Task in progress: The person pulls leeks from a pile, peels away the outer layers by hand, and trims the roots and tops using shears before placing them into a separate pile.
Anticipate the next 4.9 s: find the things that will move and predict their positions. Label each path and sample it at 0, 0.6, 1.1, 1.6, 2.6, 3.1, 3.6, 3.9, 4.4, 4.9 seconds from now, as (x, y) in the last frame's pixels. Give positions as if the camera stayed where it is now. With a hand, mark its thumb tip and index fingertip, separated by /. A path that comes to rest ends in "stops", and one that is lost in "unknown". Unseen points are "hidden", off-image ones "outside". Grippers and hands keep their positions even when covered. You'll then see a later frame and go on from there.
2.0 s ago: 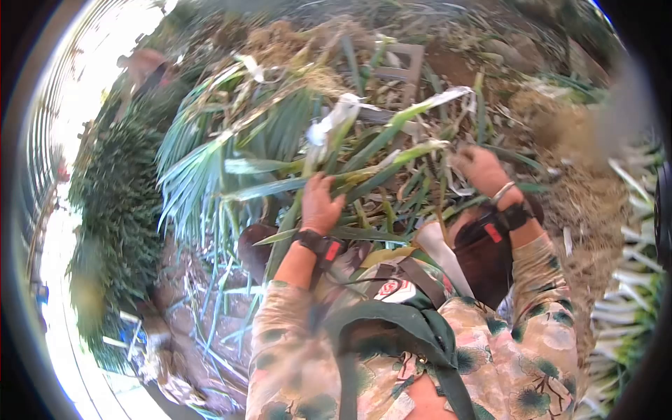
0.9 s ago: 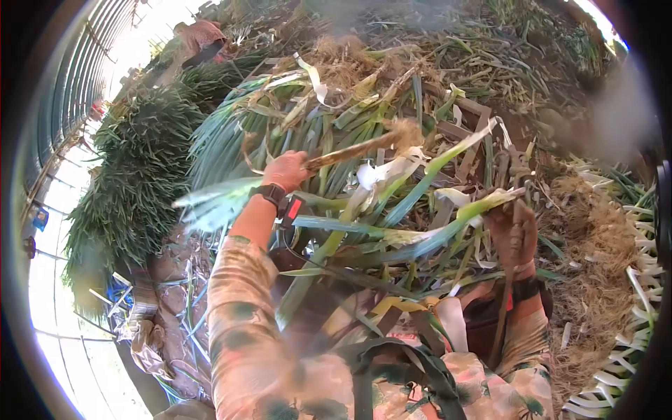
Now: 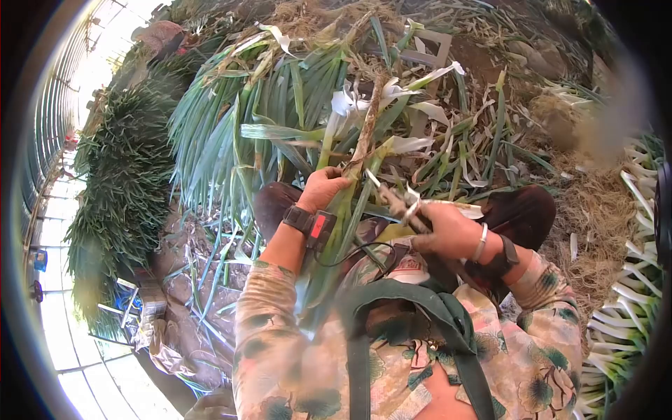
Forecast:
metal shears: (399, 204) (391, 206) (391, 204) (393, 166) (384, 136) (384, 131) (423, 115) (426, 116) (422, 119) (392, 179)
thick leafy leek: hidden hidden hidden hidden hidden hidden (256, 82) (251, 94) (272, 119) (333, 174)
left hand: (349, 180)/(346, 177) (342, 177)/(342, 175) (337, 196)/(331, 181) (337, 194)/(333, 187) (346, 183)/(342, 173) (349, 187)/(339, 174) (259, 82)/(260, 86) (246, 96)/(241, 91) (273, 114)/(261, 114) (330, 167)/(320, 154)
right hand: (418, 241)/(417, 223) (412, 246)/(412, 222) (413, 242)/(415, 217) (402, 190)/(400, 170) (394, 161)/(398, 148) (394, 161)/(399, 143) (425, 141)/(426, 130) (429, 144)/(428, 132) (425, 143)/(425, 127) (413, 218)/(408, 198)

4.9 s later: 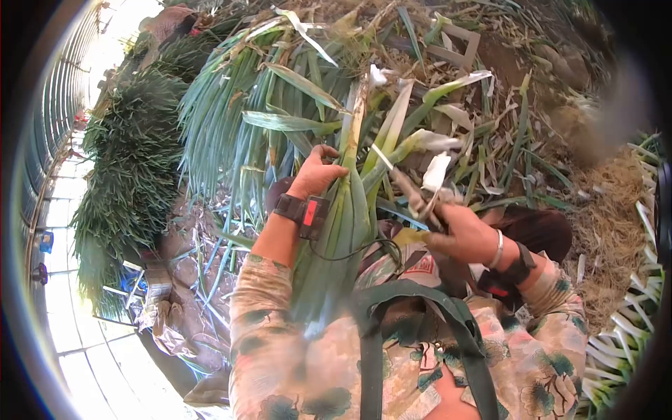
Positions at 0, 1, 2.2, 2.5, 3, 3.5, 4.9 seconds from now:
metal shears: (412, 193) (398, 130) (425, 124) (427, 124) (437, 129) (453, 114) (392, 186)
thick leafy leek: (348, 170) (360, 170) (376, 181) (384, 152) stops
left hand: (346, 170)/(336, 154) (345, 170)/(344, 161) (369, 206)/(355, 194) (303, 82)/(297, 85) (272, 76)/(267, 76) (281, 69)/(277, 67) (338, 151)/(333, 150)
right hand: (430, 238)/(426, 215) (401, 161)/(408, 154) (427, 151)/(428, 143) (434, 163)/(435, 151) (435, 154)/(440, 143) (450, 144)/(450, 135) (407, 221)/(414, 206)

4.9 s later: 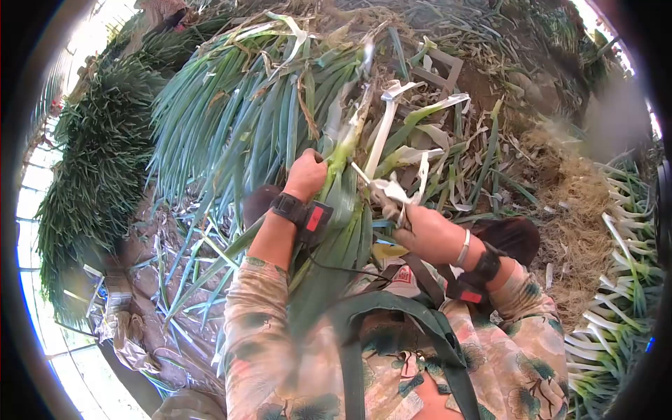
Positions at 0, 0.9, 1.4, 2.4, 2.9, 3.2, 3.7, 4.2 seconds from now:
metal shears: (384, 197) (388, 190) (384, 194) (411, 139) (413, 149) (406, 148) (401, 166) hidden
bunch of leeks: (338, 163) (341, 160) (332, 157) (367, 145) (358, 153) (349, 168) (336, 163) (340, 191)
left hand: (325, 161)/(319, 160) (347, 178)/(326, 164) (332, 178)/(317, 157) (373, 159)/(356, 150) (362, 169)/(351, 164) (356, 184)/(346, 179) (339, 172)/(338, 167) (332, 227)/(337, 205)
right hand: (399, 231)/(404, 217) (403, 222)/(406, 205) (401, 226)/(394, 210) (407, 154)/(414, 156) (413, 171)/(415, 168) (411, 166)/(413, 164) (414, 189)/(414, 174) (447, 89)/(437, 85)

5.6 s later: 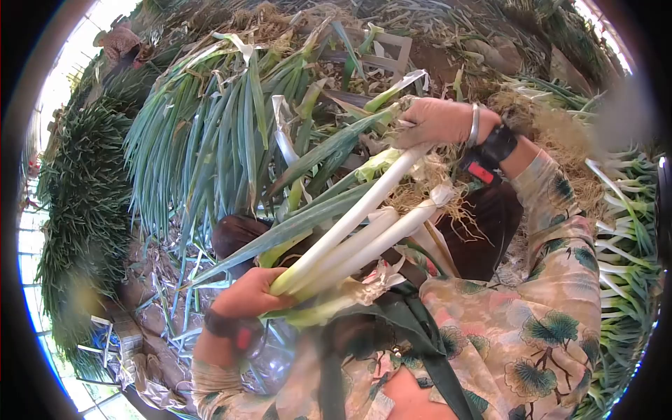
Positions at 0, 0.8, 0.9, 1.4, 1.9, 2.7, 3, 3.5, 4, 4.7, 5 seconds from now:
bunch of leeks: (320, 265) (311, 241) (309, 243) (321, 246) (299, 241) (269, 243) (258, 221) (212, 237) (268, 228) (300, 227) (309, 231)
left hand: (295, 303)/(298, 281) (296, 278)/(294, 258) (298, 281)/(295, 261) (303, 284)/(300, 269) (294, 277)/(295, 259) (271, 270)/(275, 253) (264, 231)/(268, 213) (216, 255)/(227, 238) (269, 270)/(279, 255) (302, 262)/(298, 244) (308, 266)/(305, 248)
right hand: (397, 144)/(416, 140) (381, 141)/(386, 136) (383, 144)/(392, 140) (371, 173)/(375, 167) (422, 112)/(418, 99) (399, 91)/(400, 75) (283, 226)/(287, 205) (463, 56)/(474, 51) (308, 136)/(311, 140) (417, 101)/(415, 109) (381, 137)/(381, 127)

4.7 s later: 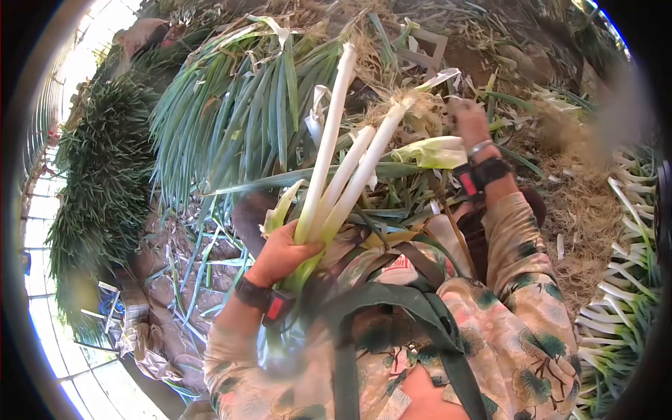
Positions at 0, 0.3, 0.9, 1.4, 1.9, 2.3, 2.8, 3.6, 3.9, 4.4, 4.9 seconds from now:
metal shears: hidden hidden hidden hidden hidden hidden hidden (429, 153) (434, 134) (449, 106) (431, 132)
bunch of leeks: (323, 210) (333, 214) (343, 217) (381, 13) (382, 121) (582, 85) hidden hidden hidden hidden hidden
left hand: (322, 244)/(319, 226) (328, 249)/(327, 231) (337, 255)/(347, 222) (153, 199)/(143, 195) (364, 130)/(372, 136) (560, 80)/(549, 52) (343, 116)/(341, 108) (372, 196)/(370, 190) (312, 78)/(300, 78) (286, 81)/(260, 78) (282, 94)/(275, 85)
right hand: (450, 97)/(447, 105) (413, 129)/(414, 119) (380, 165)/(348, 147) (492, 69)/(497, 44) (414, 211)/(413, 209) (544, 173)/(545, 143) unknown

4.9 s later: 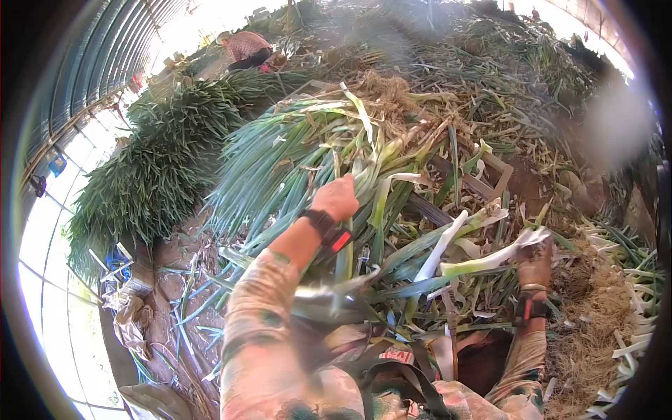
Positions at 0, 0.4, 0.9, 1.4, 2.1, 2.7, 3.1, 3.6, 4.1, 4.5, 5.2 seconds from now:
metal shears: (464, 275) (447, 287) (452, 277) (481, 242) (430, 302) (461, 273) (446, 297) (468, 276) (486, 254) (492, 251) (440, 283)
slender unpeeled leek: (362, 178) (338, 300) (361, 268) (370, 247) (366, 237) (375, 263) (350, 304) (355, 274) (366, 293) (384, 289) (357, 312)
left hand: (349, 200)/(346, 187) (310, 338)/(309, 314) (363, 277)/(352, 269) (379, 265)/(381, 258) (365, 261)/(365, 253) (366, 292)/(373, 276) (345, 332)/(350, 316) (353, 283)/(349, 276) (363, 302)/(365, 289) (381, 295)/(377, 287) (283, 334)/(282, 320)
right hand: (544, 239)/(535, 235) (444, 299)/(447, 298) (448, 290)/(446, 287) (477, 278)/(468, 265) (426, 309)/(430, 300) (471, 268)/(467, 266) (436, 306)/(433, 308) (466, 297)/(452, 286) (484, 297)/(457, 283) (484, 273)/(470, 271) (430, 304)/(436, 297)

